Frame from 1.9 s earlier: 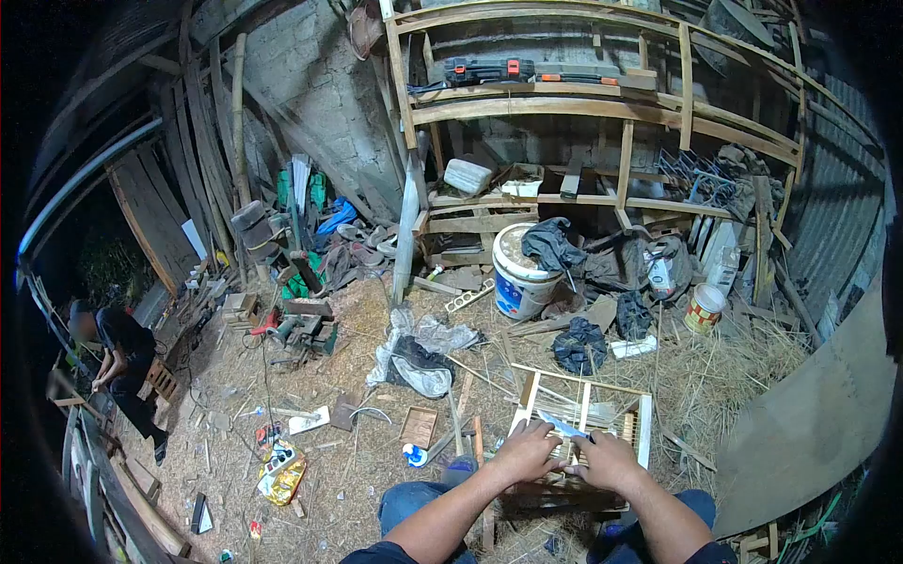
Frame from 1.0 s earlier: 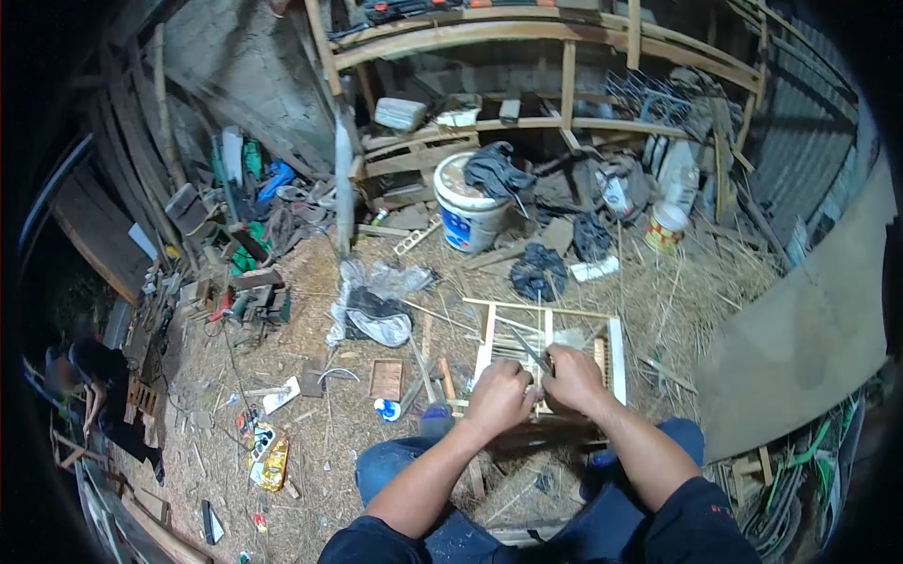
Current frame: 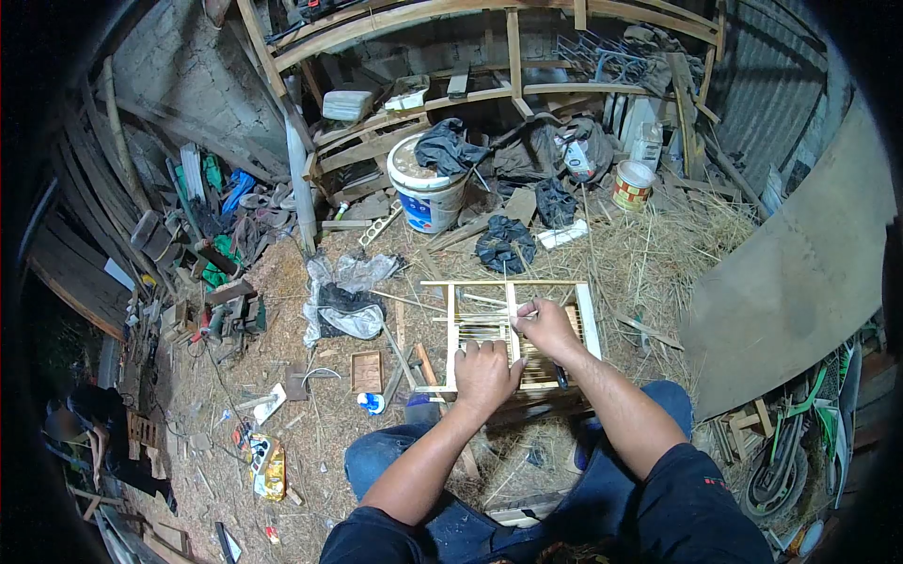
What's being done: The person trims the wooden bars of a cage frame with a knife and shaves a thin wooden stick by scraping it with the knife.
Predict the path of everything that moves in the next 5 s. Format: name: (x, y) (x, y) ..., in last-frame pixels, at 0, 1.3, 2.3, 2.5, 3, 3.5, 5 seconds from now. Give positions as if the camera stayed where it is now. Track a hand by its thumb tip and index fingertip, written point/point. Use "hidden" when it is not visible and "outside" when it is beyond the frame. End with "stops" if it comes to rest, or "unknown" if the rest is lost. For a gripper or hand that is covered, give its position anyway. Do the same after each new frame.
knife with dark handle: (545, 347) (520, 299) (469, 376) (436, 393) (424, 443) (418, 440) (418, 447)
thin wooden stick: (531, 314) hidden (442, 411) (400, 441) (409, 499) (415, 490) (414, 489)
left hand: (521, 362)/(497, 358) (523, 363)/(497, 361) (444, 401)/(444, 400) (404, 448)/(406, 444) (408, 501)/(415, 505) stops
right hand: (512, 319)/(523, 315) (514, 305)/(517, 304) (426, 362)/(433, 360) (409, 386)/(426, 387) (426, 454)/(417, 434) (425, 441)/(439, 437) (429, 452)/(442, 453)

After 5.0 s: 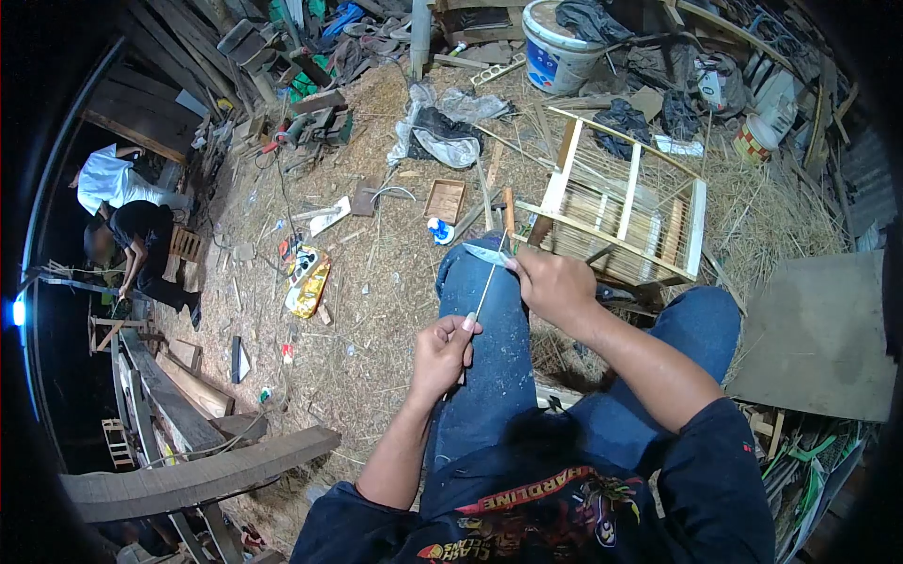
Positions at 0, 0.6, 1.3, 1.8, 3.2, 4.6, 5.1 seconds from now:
knife with dark handle: (502, 261) (504, 274) (498, 275) (489, 301) (503, 265) (487, 294) (488, 287)
right hand: (514, 270)/(525, 277) (514, 274)/(527, 279) (511, 276)/(521, 282) (506, 298)/(517, 302) (514, 266)/(525, 272) (502, 295)/(514, 298) (501, 298)/(511, 302)

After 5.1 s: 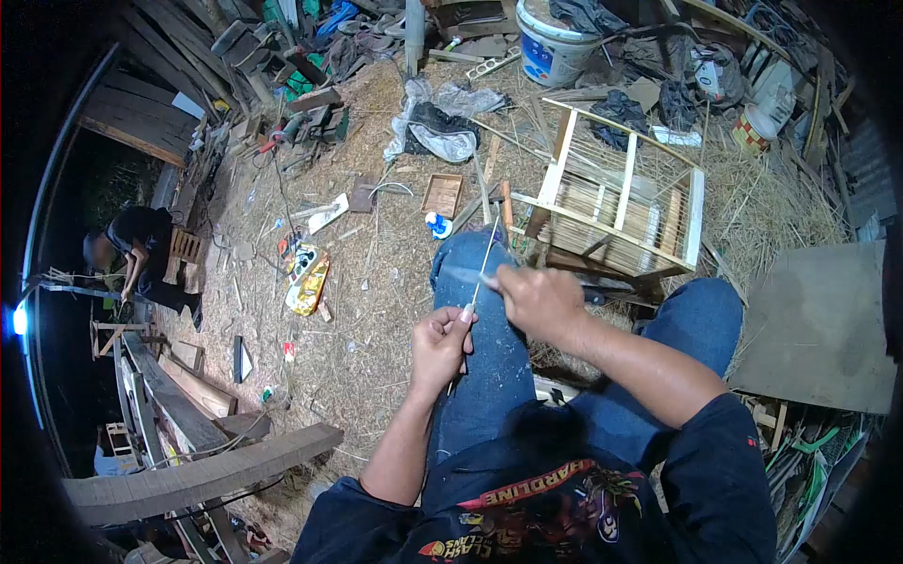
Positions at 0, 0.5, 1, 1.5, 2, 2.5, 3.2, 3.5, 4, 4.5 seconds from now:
knife with dark handle: (484, 279) (483, 279) (491, 268) (477, 300) (487, 274) (490, 268) (482, 293) (477, 307) (489, 273) (482, 287)
left hand: (469, 311)/(476, 321) (467, 328)/(468, 341) stops
right hand: (497, 290)/(507, 294) (498, 287)/(510, 290) (504, 274)/(514, 277) (494, 295)/(510, 300) (506, 280)/(517, 283) (505, 271)/(518, 274) (501, 293)/(510, 296) (496, 308)/(511, 309) (500, 277)/(515, 281) (500, 288)/(508, 293)

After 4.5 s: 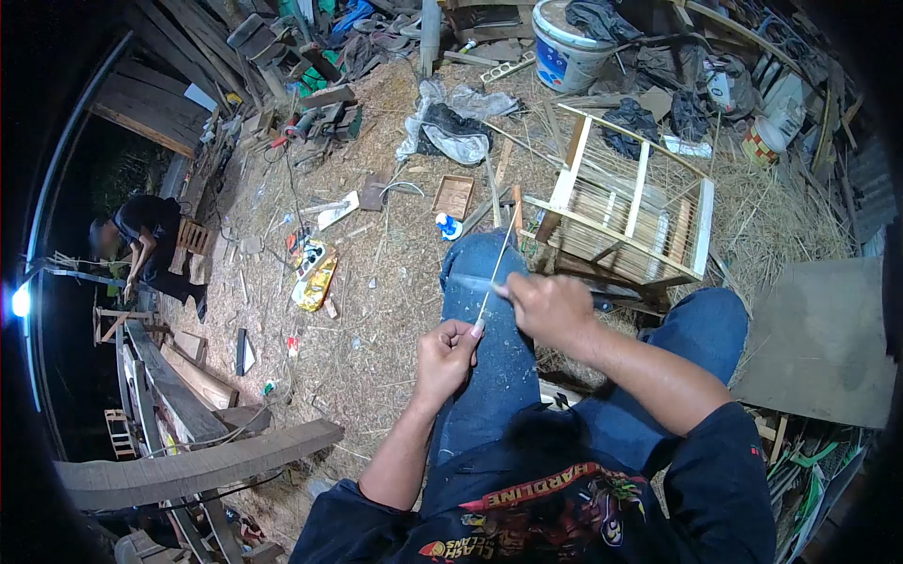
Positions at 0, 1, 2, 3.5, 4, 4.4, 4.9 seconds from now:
knife with dark handle: (494, 288) (486, 305) (492, 278) (496, 269) (488, 291) (487, 288) (494, 272)
thin wooden stick: (484, 303) (485, 300) (476, 288) (486, 267) stops
left hand: (480, 326)/(479, 338) (475, 322)/(480, 335) (470, 314)/(479, 329) (470, 318)/(472, 323) (469, 319)/(470, 321) stops
right hand: (511, 290)/(519, 295) (502, 304)/(515, 307) (507, 287)/(519, 289) (518, 275)/(522, 273) (504, 292)/(517, 292) (499, 291)/(516, 295) (515, 273)/(524, 273)

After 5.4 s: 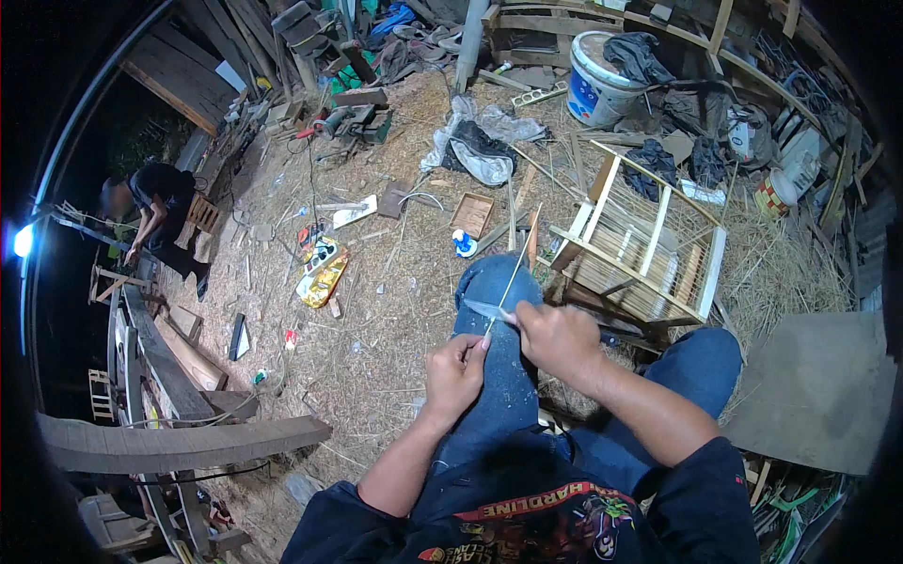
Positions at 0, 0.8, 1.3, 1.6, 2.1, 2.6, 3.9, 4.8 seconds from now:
knife with dark handle: (504, 314) (514, 304) (520, 292) (518, 294) (510, 305) (499, 320) (521, 295) (507, 312)
right hand: (523, 316)/(531, 319) (533, 306)/(543, 309) (531, 301)/(538, 303) (532, 297)/(539, 300) (524, 308)/(534, 312) (516, 322)/(527, 326) (528, 308)/(537, 314) (524, 318)/(533, 319)

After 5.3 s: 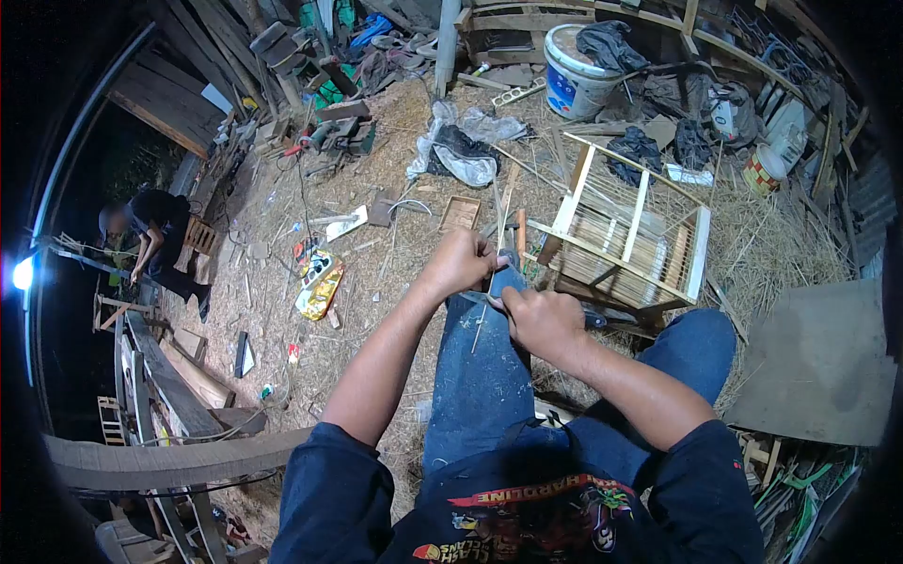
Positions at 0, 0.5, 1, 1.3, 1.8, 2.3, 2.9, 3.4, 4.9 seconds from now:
knife with dark handle: (495, 302) (493, 318) (491, 330) (489, 335) (497, 309) (490, 317) (484, 340) (486, 344) (518, 269)
thin wooden stick: (494, 274) (492, 278) (492, 281) (492, 280) (490, 280) (488, 279) (488, 278) (487, 280) (482, 324)
left hand: (507, 263)/(489, 269) (503, 263)/(486, 266) (501, 263)/(483, 268) (503, 261)/(485, 266) (499, 258)/(483, 268) (497, 258)/(482, 264) (500, 256)/(480, 263) (499, 257)/(481, 262) (476, 350)/(478, 356)
right hand: (506, 304)/(515, 304) (515, 322)/(520, 320) (516, 330)/(520, 328) (506, 334)/(518, 337) (513, 311)/(525, 314) (509, 323)/(517, 321) (493, 339)/(509, 337) (503, 342)/(511, 342) (500, 284)/(510, 286)

